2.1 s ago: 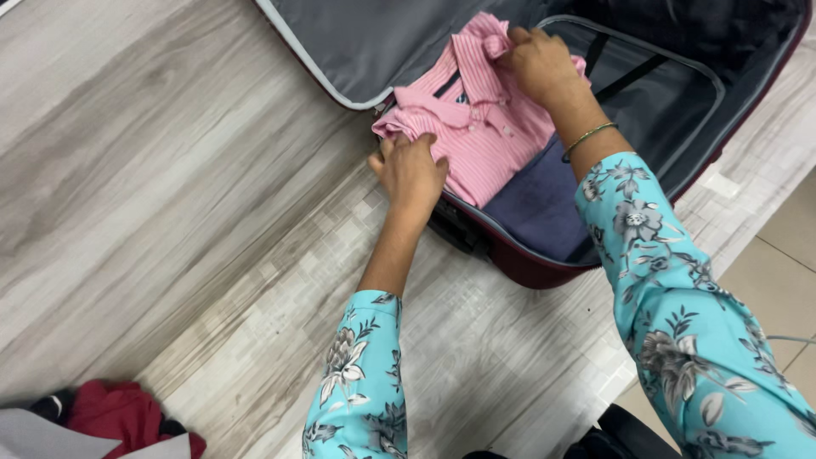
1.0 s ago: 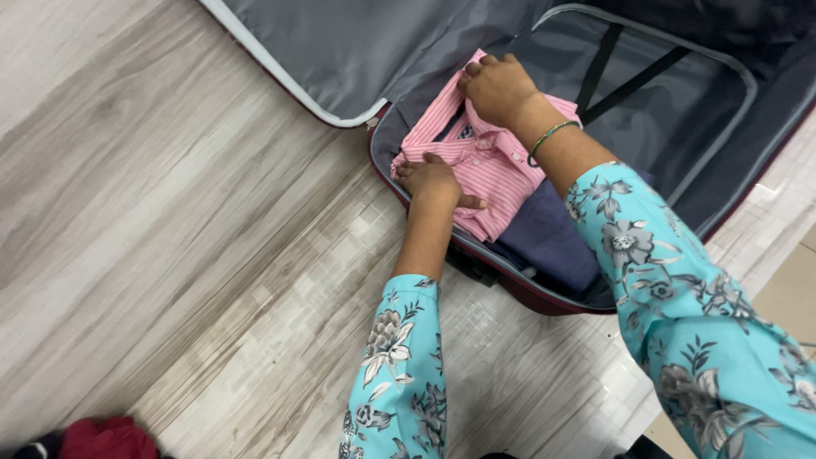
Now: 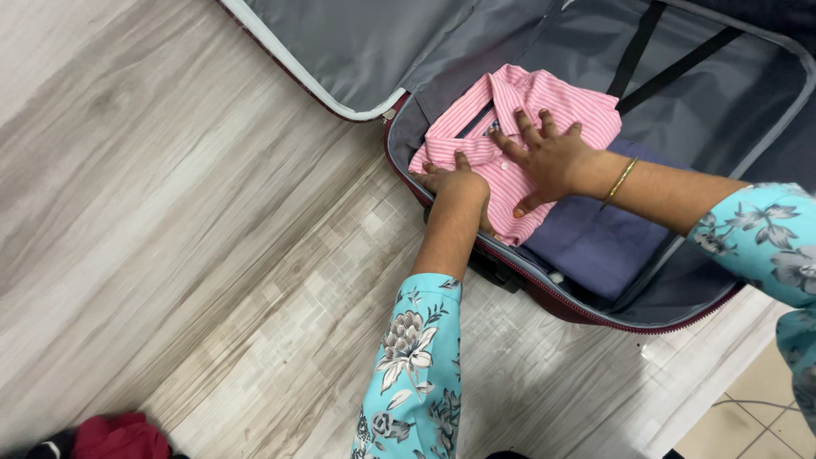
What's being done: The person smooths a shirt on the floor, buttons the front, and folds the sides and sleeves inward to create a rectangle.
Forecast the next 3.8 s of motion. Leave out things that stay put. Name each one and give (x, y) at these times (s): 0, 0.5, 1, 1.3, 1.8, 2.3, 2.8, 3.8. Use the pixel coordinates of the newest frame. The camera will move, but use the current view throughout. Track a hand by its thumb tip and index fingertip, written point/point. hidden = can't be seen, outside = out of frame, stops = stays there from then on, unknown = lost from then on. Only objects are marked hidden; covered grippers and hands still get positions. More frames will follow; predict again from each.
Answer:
pink striped shirt: (516, 148) (517, 153) (512, 158) (504, 138) (430, 219) stops
left hand: (487, 233)/(471, 174) (460, 147)/(452, 139) (455, 153)/(451, 146) (429, 237)/(438, 215) (361, 402)/(365, 387) (338, 438)/(336, 425) (343, 435)/(335, 424) (338, 434)/(330, 419)
right hand: (517, 221)/(491, 132) (509, 249)/(476, 228) (501, 250)/(471, 227) (483, 219)/(456, 201) (372, 325)/(338, 304) outside/(350, 442) outside/(361, 447) (354, 426)/(345, 417)

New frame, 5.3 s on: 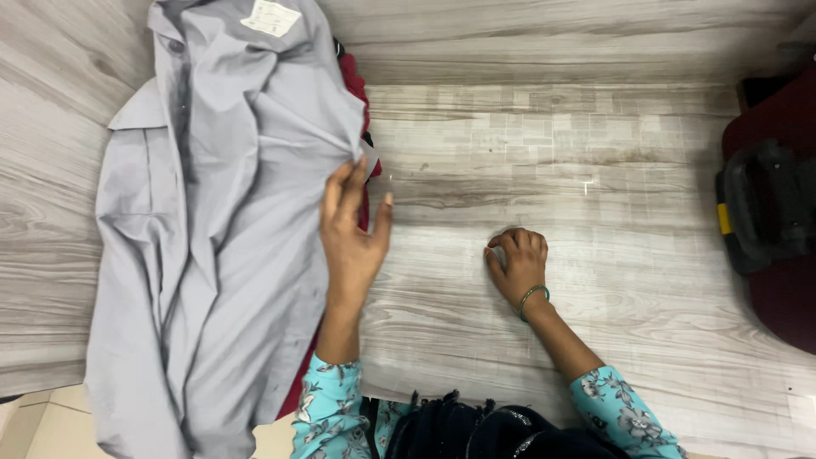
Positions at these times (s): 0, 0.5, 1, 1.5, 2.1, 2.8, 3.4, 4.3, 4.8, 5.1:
blue-gray short-sleeved shirt: (217, 223) (455, 283) (497, 288) (495, 278) (535, 196) (515, 208) (510, 227) (534, 274) (532, 278) (537, 292)
left hand: (387, 200)/(364, 162) (565, 399)/(590, 353) (436, 282)/(436, 246) (430, 187)/(431, 173) (465, 123)/(444, 55) (544, 348)/(529, 298) (464, 217)/(499, 224) (393, 303)/(402, 289) (473, 251)/(451, 206) (466, 236)/(478, 214)
right hand: (487, 252)/(492, 245) (583, 239)/(556, 226) (682, 288)/(635, 252) (640, 274)/(661, 238) (730, 119)/(799, 65) (544, 303)/(553, 273) (561, 302)/(554, 279) (716, 367)/(749, 358) (701, 249)/(720, 230) (601, 260)/(587, 225)

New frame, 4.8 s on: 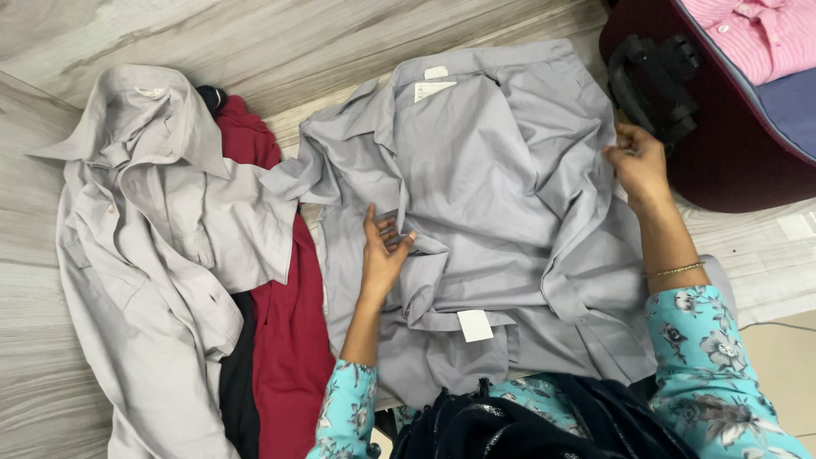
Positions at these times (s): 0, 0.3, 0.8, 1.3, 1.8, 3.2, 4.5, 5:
blue-gray short-sleeved shirt: (478, 236) (479, 246) (481, 248) (497, 247) (489, 224) (434, 244) (472, 228) (473, 282)
left hand: (411, 235)/(376, 204) (399, 225)/(401, 201) (474, 152)/(469, 143) (513, 65)/(502, 79) (377, 61)/(396, 43) (322, 215)/(336, 194) (371, 220)/(341, 200) (387, 327)/(355, 308)
right hand: (602, 146)/(611, 123) (503, 195)/(475, 170) (543, 206)/(551, 176) (625, 185)/(623, 191) (595, 201)/(597, 187) (453, 160)/(451, 153) (515, 187)/(530, 151) (529, 257)/(536, 221)

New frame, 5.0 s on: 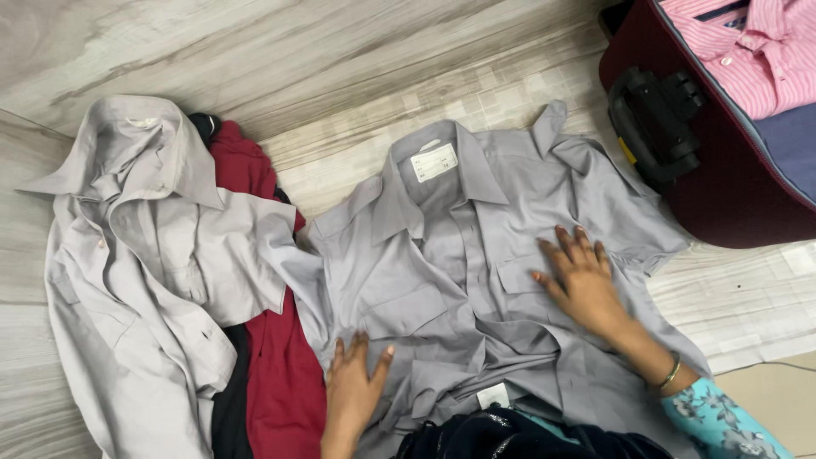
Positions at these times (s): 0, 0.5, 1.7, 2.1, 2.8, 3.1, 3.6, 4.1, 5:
blue-gray short-sleeved shirt: (478, 300) (473, 290) (467, 288) (469, 285) (469, 281) (470, 280) (477, 276) (473, 257) (466, 255)
left hand: (392, 349)/(358, 328) (401, 212)/(412, 203) (460, 324)/(445, 282) (433, 223)/(441, 214) (445, 201)/(442, 181) (450, 222)/(441, 217) (459, 204)/(455, 203) (452, 196)/(454, 195) (452, 195)/(452, 201)
right hand: (535, 275)/(541, 238) (463, 188)/(458, 187) (471, 276)/(466, 245) (453, 214)/(439, 196) (463, 197)/(473, 174) (468, 213)/(487, 181) (468, 201)/(479, 168) (466, 199)/(477, 170) (457, 202)/(460, 187)

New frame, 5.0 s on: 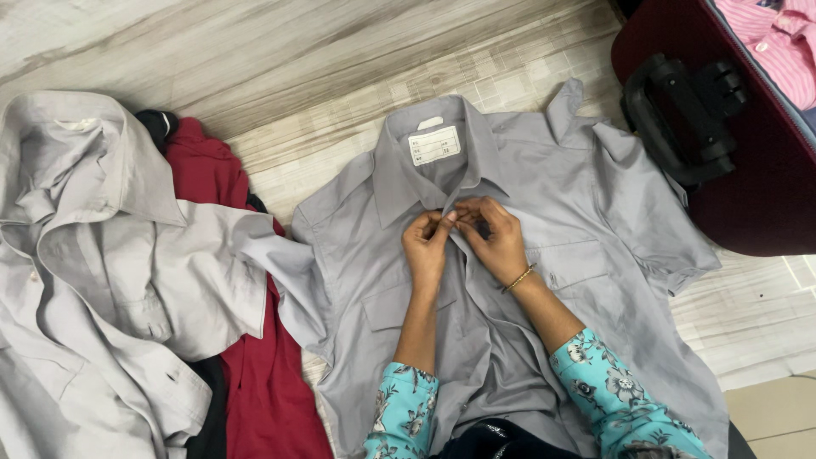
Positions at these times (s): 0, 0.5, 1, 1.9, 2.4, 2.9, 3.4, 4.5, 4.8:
blue-gray short-sleeved shirt: (472, 283) (472, 284) (472, 285) (472, 285) (466, 271) (474, 268) stops
left hand: (452, 214)/(452, 219) (449, 213)/(452, 214) (449, 216)/(446, 215) (450, 218)/(440, 214) (424, 199)/(420, 191) (463, 249)/(439, 241) (447, 243)/(444, 230) stops
right hand: (460, 223)/(463, 207) (466, 220)/(465, 206) (455, 227)/(452, 208) (460, 225)/(456, 208) (451, 216)/(457, 193) (479, 234)/(471, 222) (478, 229)/(471, 228) (455, 250)/(461, 232) (456, 250)/(461, 234)

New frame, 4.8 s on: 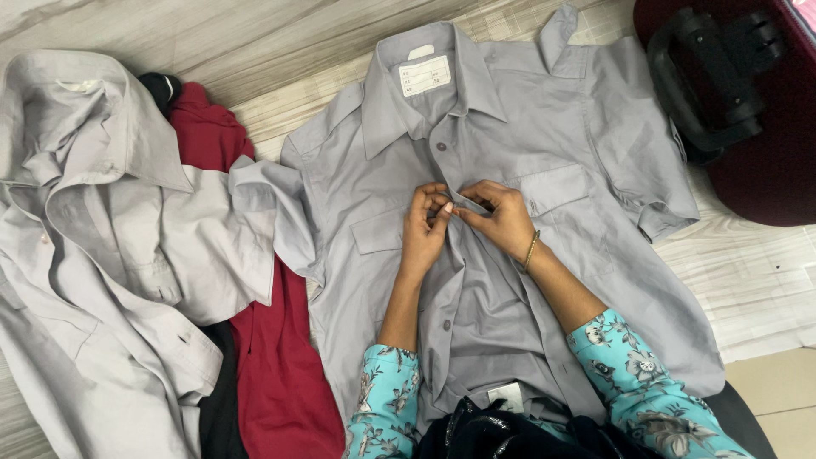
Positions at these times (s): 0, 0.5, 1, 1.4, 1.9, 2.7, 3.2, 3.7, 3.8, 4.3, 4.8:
blue-gray short-sleeved shirt: (472, 229) (473, 229) (470, 231) (470, 229) (470, 231) (471, 232) (475, 236) (479, 231) (478, 217) stops
left hand: (450, 203)/(444, 186) (454, 203)/(445, 184) (459, 210)/(455, 181) (460, 207)/(455, 195) (459, 212)/(456, 189) (458, 211)/(455, 201) (455, 210)/(433, 170) (426, 197)/(408, 161) (423, 181)/(404, 149) (461, 179)/(439, 144) (425, 194)/(445, 167)
right hand: (457, 212)/(462, 197) (464, 209)/(461, 193) (468, 207)/(463, 196) (469, 205)/(466, 196) (467, 208)/(464, 196) (465, 213)/(460, 200) (470, 221)/(466, 196) (502, 184)/(499, 141) (490, 162)/(487, 123) (482, 162)/(484, 124) (477, 165)/(474, 163)

